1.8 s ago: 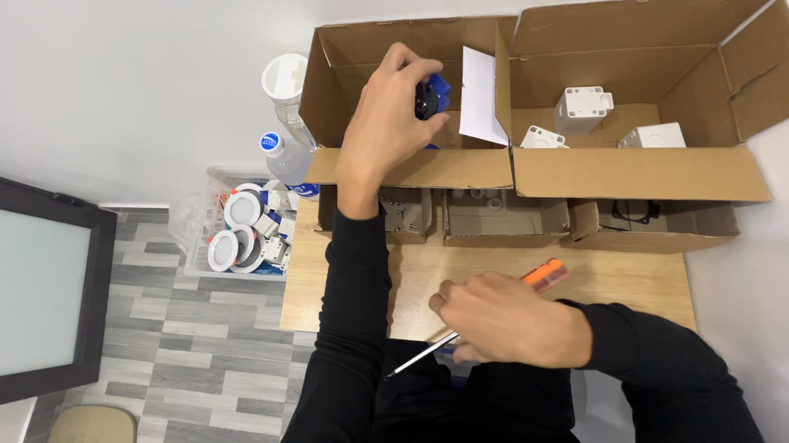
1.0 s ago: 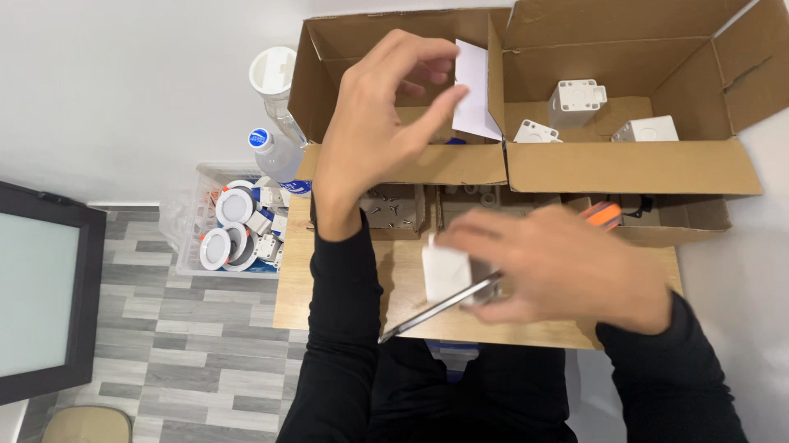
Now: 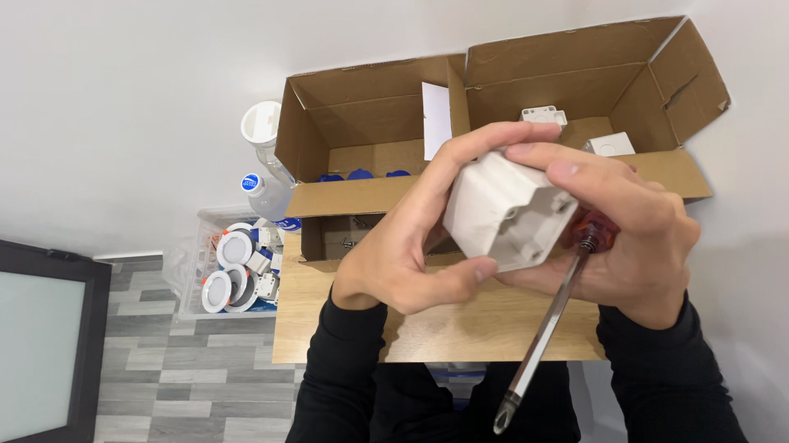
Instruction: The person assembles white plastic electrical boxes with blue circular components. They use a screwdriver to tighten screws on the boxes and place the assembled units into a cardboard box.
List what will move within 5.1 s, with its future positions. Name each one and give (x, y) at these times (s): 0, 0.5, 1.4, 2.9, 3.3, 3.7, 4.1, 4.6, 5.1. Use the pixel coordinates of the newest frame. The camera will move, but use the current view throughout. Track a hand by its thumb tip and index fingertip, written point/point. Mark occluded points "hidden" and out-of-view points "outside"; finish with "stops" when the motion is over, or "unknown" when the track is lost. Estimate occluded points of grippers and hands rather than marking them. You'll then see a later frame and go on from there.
empty white plastic box housing: (509, 212) (508, 217) (506, 214) (496, 202) (470, 198) (486, 194) (487, 190) (479, 186) (480, 195)
orange-handled screwdriver: (568, 281) (566, 291) (563, 281) (561, 264) (597, 269) (584, 278) (578, 276) (559, 281) (566, 289)
left hand: (497, 264)/(526, 131) (469, 256)/(523, 133) (469, 227)/(520, 134) (495, 283)/(480, 139) (498, 242)/(466, 141) (510, 223)/(450, 165) (496, 205)/(437, 176) (469, 198)/(428, 194) (477, 212)/(423, 208)
right hand: (476, 256)/(563, 173) (477, 260)/(539, 170) (475, 245)/(533, 158) (499, 215)/(543, 164) (519, 273)/(557, 146) (510, 225)/(544, 175) (519, 221)/(537, 195) (522, 190)/(524, 201) (520, 216)/(518, 147)

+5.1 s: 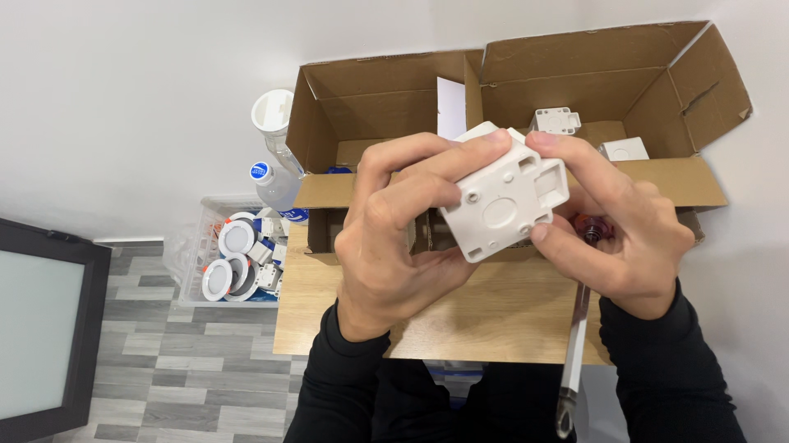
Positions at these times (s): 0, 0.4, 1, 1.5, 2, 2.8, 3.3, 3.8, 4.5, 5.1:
empty white plastic box housing: (502, 192) (500, 190) (498, 185) (499, 186) (500, 184) (494, 178) (492, 178) (492, 179) (492, 176) (501, 170)
orange-handled screwdriver: (583, 292) (579, 293) (575, 287) (575, 287) (582, 289) (574, 279) (572, 278) (575, 281) (569, 275) (588, 269)
left hand: (502, 209)/(450, 202) (487, 198)/(448, 199) (468, 200)/(447, 195) (479, 198)/(449, 191) (472, 197)/(446, 196) (491, 183)/(446, 186) (471, 180)/(444, 190) (474, 178)/(444, 188) (490, 178)/(448, 181) (526, 199)/(458, 157)
right hand: (538, 216)/(541, 146) (533, 212)/(541, 144) (530, 208)/(542, 140) (540, 202)/(544, 154) (548, 184)/(536, 214) (544, 179)/(523, 206) (535, 183)/(523, 205) (544, 179)/(513, 209) (546, 183)/(522, 207) (530, 199)/(538, 205)

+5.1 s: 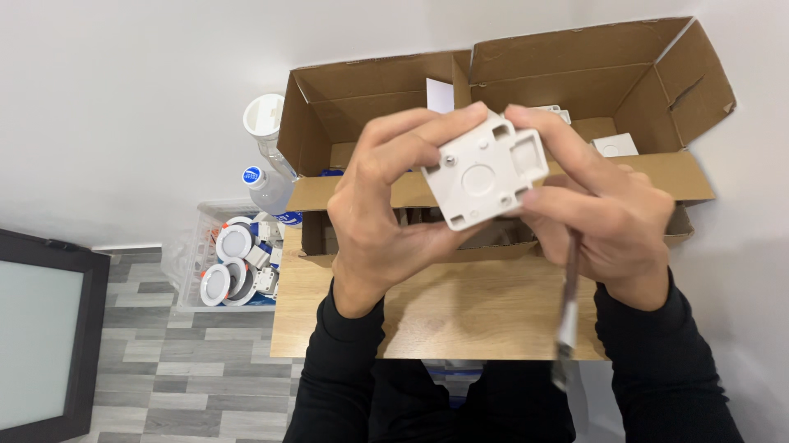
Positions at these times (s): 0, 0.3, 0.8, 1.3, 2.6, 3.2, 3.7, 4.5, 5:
empty white plastic box housing: (483, 169) (491, 190) (493, 199) (493, 200) (492, 207) (511, 141) (522, 105) (495, 136) (495, 136)
orange-handled screwdriver: (572, 265) (600, 293) (601, 297) (602, 300) (603, 305) (594, 225) (557, 116) (558, 128) (485, 291)
left hand: (507, 196)/(439, 156) (504, 211)/(444, 188) (490, 227)/(445, 207) (493, 227)/(448, 207) (497, 228)/(453, 217) (535, 187)/(494, 103) (464, 116)/(458, 129) (355, 181)/(350, 182) (173, 255)/(177, 257)
right hand: (514, 196)/(522, 202) (545, 215)/(559, 218) (543, 225)/(555, 224) (546, 227)/(555, 225) (539, 215)/(550, 229) (534, 176)/(549, 143) (521, 119)/(539, 101) (532, 130)/(548, 121) (470, 288)/(460, 283)

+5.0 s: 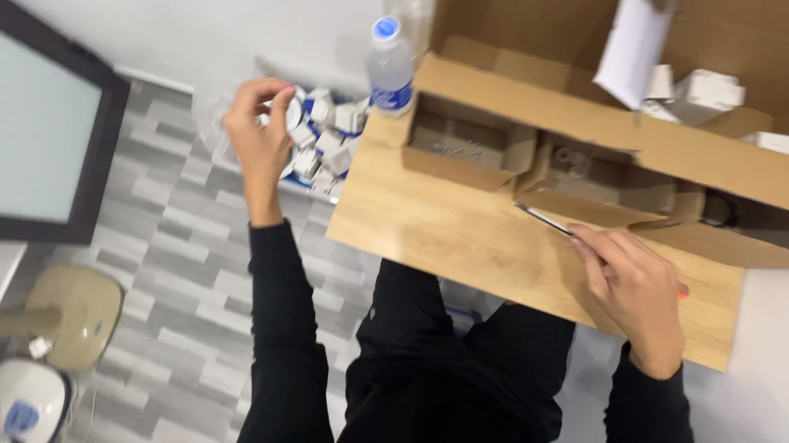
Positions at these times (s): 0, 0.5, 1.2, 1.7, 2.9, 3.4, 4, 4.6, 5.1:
orange-handled screwdriver: (598, 249) (636, 285) (647, 280) stops
white box with blue cover: hidden hidden (315, 160) (309, 162) (491, 260) (503, 262) (514, 266) stops
small white threaded plug: hidden hidden hidden hidden (500, 246) (502, 263) (514, 277) stops
left hand: (286, 89)/(290, 93) (335, 155)/(311, 144) (346, 188)/(333, 168) (325, 169)/(305, 155) (494, 287)/(501, 245) (517, 268)/(531, 261) (548, 286)/(528, 264) (528, 279)/(530, 261) (528, 279)/(512, 276)
right hand: (583, 240)/(574, 231) (618, 267)/(615, 268) (628, 265)/(628, 263) (628, 268)/(631, 264) (488, 288)/(517, 237) (494, 282)/(517, 246) (509, 289)/(531, 252) (509, 286)/(529, 245) (511, 289)/(529, 246)

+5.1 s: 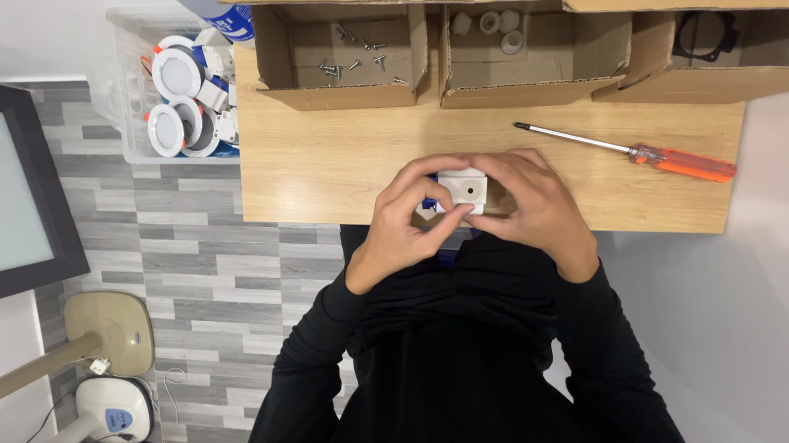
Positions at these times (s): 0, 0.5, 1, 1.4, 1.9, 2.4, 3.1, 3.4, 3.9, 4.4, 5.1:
orange-handled screwdriver: (627, 150) (627, 150) (627, 150) (627, 150) (627, 150) (627, 150) (628, 161) (623, 191) (594, 218) (590, 219) (583, 222)
white box with blue cover: (456, 192) (457, 190) (458, 190) (456, 189) (456, 188) (461, 198) (444, 180) stops
small white threaded plug: (470, 190) (469, 191) (466, 187) (477, 135) (494, 57) (494, 48) stops
left hand: (470, 205)/(450, 208) (472, 201)/(447, 208) (482, 197)/(482, 182) (457, 142)/(493, 142) (521, 76)/(515, 77) (476, 217)/(493, 222) (451, 209)/(459, 176) (467, 210)/(456, 176) (471, 207)/(462, 168) stops
right hand: (465, 213)/(467, 159) (463, 211)/(466, 157) (461, 210)/(470, 156) (463, 211)/(471, 160) (461, 214)/(471, 162) (530, 205)/(546, 149) (641, 181)/(677, 171) (694, 208)/(693, 195) (662, 225)/(663, 213) (645, 229)/(647, 213) (636, 219)/(633, 209)

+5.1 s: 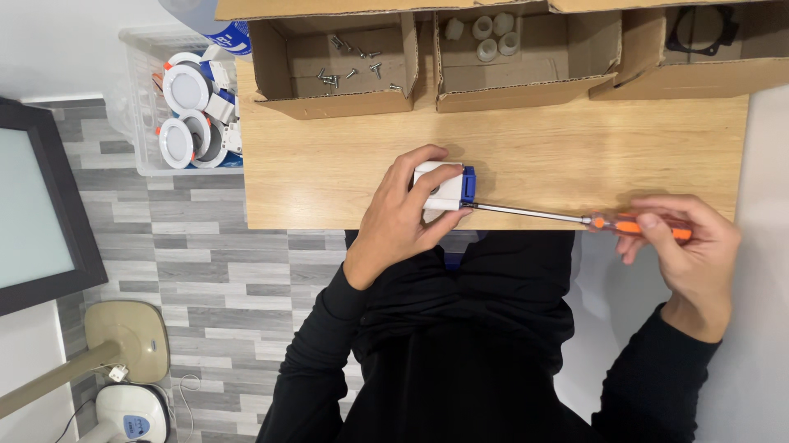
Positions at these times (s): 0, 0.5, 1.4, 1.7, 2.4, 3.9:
right hand: (641, 216)/(637, 206) (626, 236)/(646, 198) (658, 203)/(639, 211) (635, 227)/(651, 216) (638, 229)/(660, 209) (636, 235)/(664, 213)

